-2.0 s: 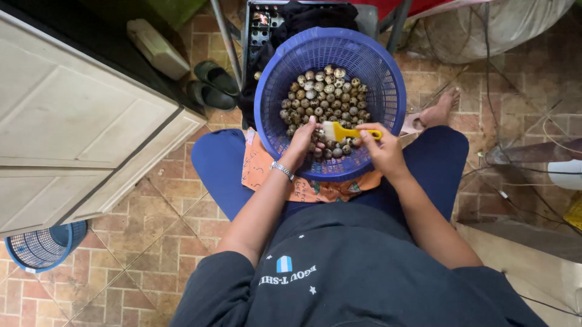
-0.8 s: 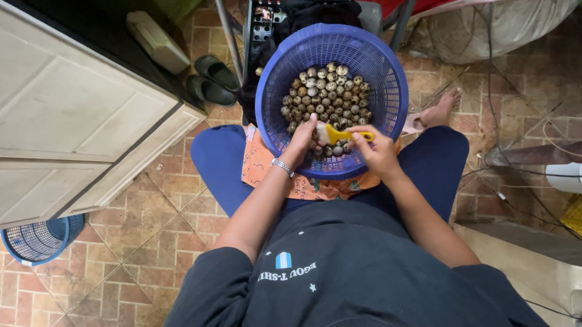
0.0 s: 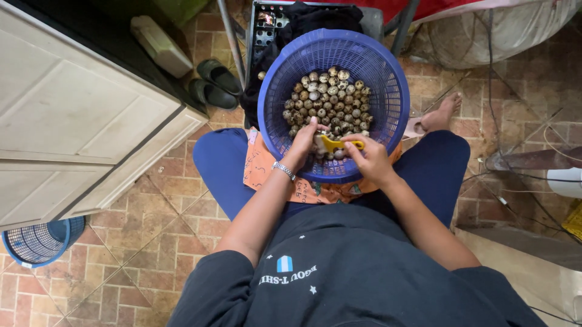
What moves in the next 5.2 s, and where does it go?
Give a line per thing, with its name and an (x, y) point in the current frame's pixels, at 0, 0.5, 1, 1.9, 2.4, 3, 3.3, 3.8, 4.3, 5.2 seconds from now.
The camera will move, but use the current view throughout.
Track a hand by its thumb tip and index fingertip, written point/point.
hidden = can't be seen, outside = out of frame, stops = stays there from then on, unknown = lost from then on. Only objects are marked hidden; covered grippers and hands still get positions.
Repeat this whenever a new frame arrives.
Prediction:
yellow-handled brush: (336, 144) (337, 142) (336, 140) (350, 134) (349, 137) (349, 137) (350, 137) (349, 136) (351, 123) (356, 125)
left hand: (316, 118)/(329, 128) (316, 118)/(330, 128) (315, 116)/(329, 128) (330, 137)/(327, 131) (325, 140)/(322, 133) (328, 145)/(325, 135) (330, 150)/(329, 130) (330, 151)/(328, 135) (330, 150)/(331, 132) (333, 120)/(331, 100)
right hand: (347, 143)/(343, 139) (350, 142)/(344, 137) (349, 140)/(344, 136) (355, 140)/(356, 133) (354, 142)/(356, 136) (356, 142)/(358, 137) (356, 143)/(358, 138) (356, 141)/(359, 137) (358, 140)/(356, 131) (362, 139)/(360, 130)

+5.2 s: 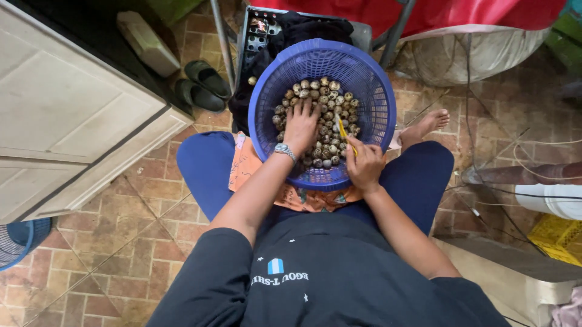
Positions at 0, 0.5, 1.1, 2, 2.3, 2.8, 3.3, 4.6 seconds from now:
yellow-handled brush: (343, 132) (341, 133) (338, 132) (339, 130) (338, 130) (337, 128) (338, 127) (331, 145)
handful of speckled quail eggs: hidden hidden hidden hidden hidden hidden (323, 127) (303, 144)
left hand: (320, 126)/(320, 106) (319, 123)/(312, 109) (312, 121)/(315, 111) (328, 126)/(317, 117) (328, 126)/(318, 117) (329, 129)/(318, 120) (329, 129)/(322, 121) (298, 123)/(313, 132)
right hand: (348, 146)/(347, 137) (346, 148)/(344, 139) (344, 148)/(341, 139) (344, 146)/(341, 138) (343, 146)/(341, 139) (343, 147)/(340, 138) (344, 147)/(342, 137) (350, 134)/(343, 133)

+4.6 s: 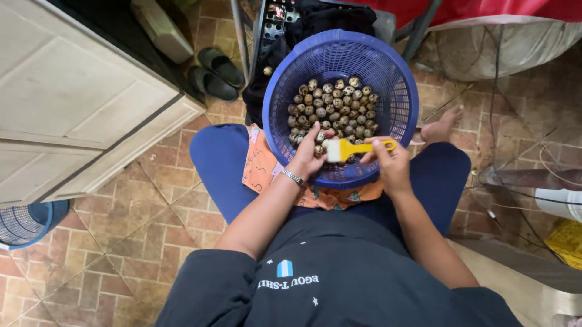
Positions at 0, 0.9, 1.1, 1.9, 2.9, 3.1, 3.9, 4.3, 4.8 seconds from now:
yellow-handled brush: (353, 149) (342, 153) (352, 139) (339, 150) (345, 143) (345, 149) (353, 138) stops
right hand: (374, 139)/(366, 138) (359, 147)/(352, 146) (370, 139)/(362, 136) (353, 147)/(347, 142) (360, 143)/(352, 142) (363, 141)/(355, 140) (368, 138)/(360, 134) (365, 140)/(358, 136) (369, 137)/(361, 134)

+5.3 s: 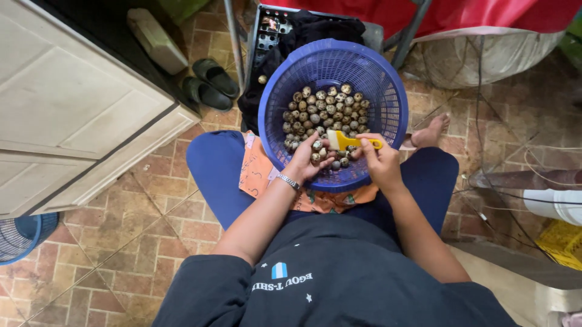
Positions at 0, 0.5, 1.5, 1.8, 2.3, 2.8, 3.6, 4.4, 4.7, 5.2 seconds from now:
yellow-handled brush: (349, 142) (352, 142) (341, 152) (355, 136) (355, 141) (356, 141) (373, 128) (373, 131) (361, 140) (370, 135)
left hand: (317, 131)/(329, 142) (318, 131)/(331, 142) (321, 132)/(331, 143) (320, 132)/(331, 143) (321, 127)/(331, 140) (325, 134)/(331, 133) (334, 137)/(335, 136) (333, 133)/(333, 139) stops
right hand: (362, 140)/(355, 136) (368, 138)/(360, 136) (357, 146)/(348, 144) (369, 137)/(361, 132) (357, 145)/(359, 140) (372, 139)/(367, 136) (395, 128)/(387, 125) (395, 127)/(387, 125) (383, 131)/(375, 131) (394, 127)/(386, 127)

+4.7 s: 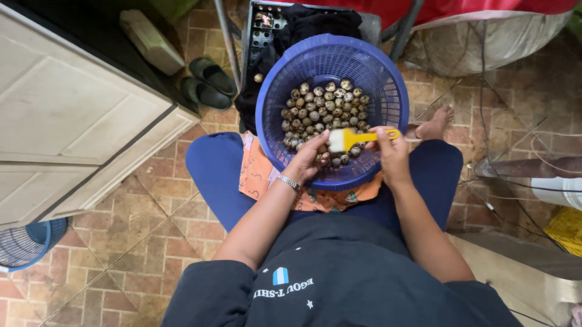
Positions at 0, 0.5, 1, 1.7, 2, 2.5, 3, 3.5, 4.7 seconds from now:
left hand: (329, 132)/(329, 136) (328, 131)/(329, 137) (328, 133)/(327, 136) (329, 130)/(324, 119) (329, 135)/(327, 126) (329, 136)/(322, 125) (332, 137)/(325, 132) (337, 138)/(334, 135) (326, 134)/(326, 123)
right hand: (379, 129)/(371, 129) (390, 125)/(382, 124) (356, 143)/(359, 139) (368, 146)/(369, 141) (366, 146)/(367, 142) (364, 146)/(365, 142) (363, 147)/(363, 143) (360, 147)/(363, 143) (367, 137)/(363, 131)

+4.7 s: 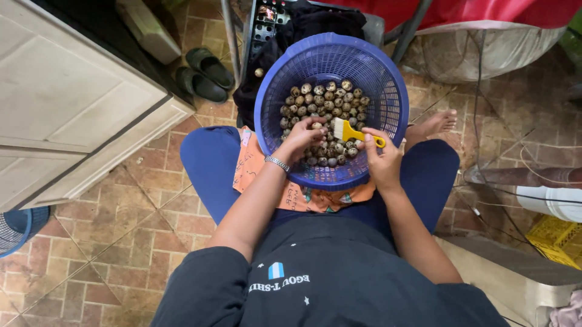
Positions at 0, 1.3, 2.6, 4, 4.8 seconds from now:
single speckled quail egg: (317, 126) (326, 121) stops
left hand: (324, 131)/(325, 120) (326, 117)/(330, 117) (326, 120)/(330, 121) (321, 111)/(326, 116) (330, 119)/(329, 115)
right hand: (366, 136)/(363, 129) (375, 131)/(368, 126) (365, 134)/(360, 130) (373, 131)/(367, 126) (380, 130)/(374, 125)

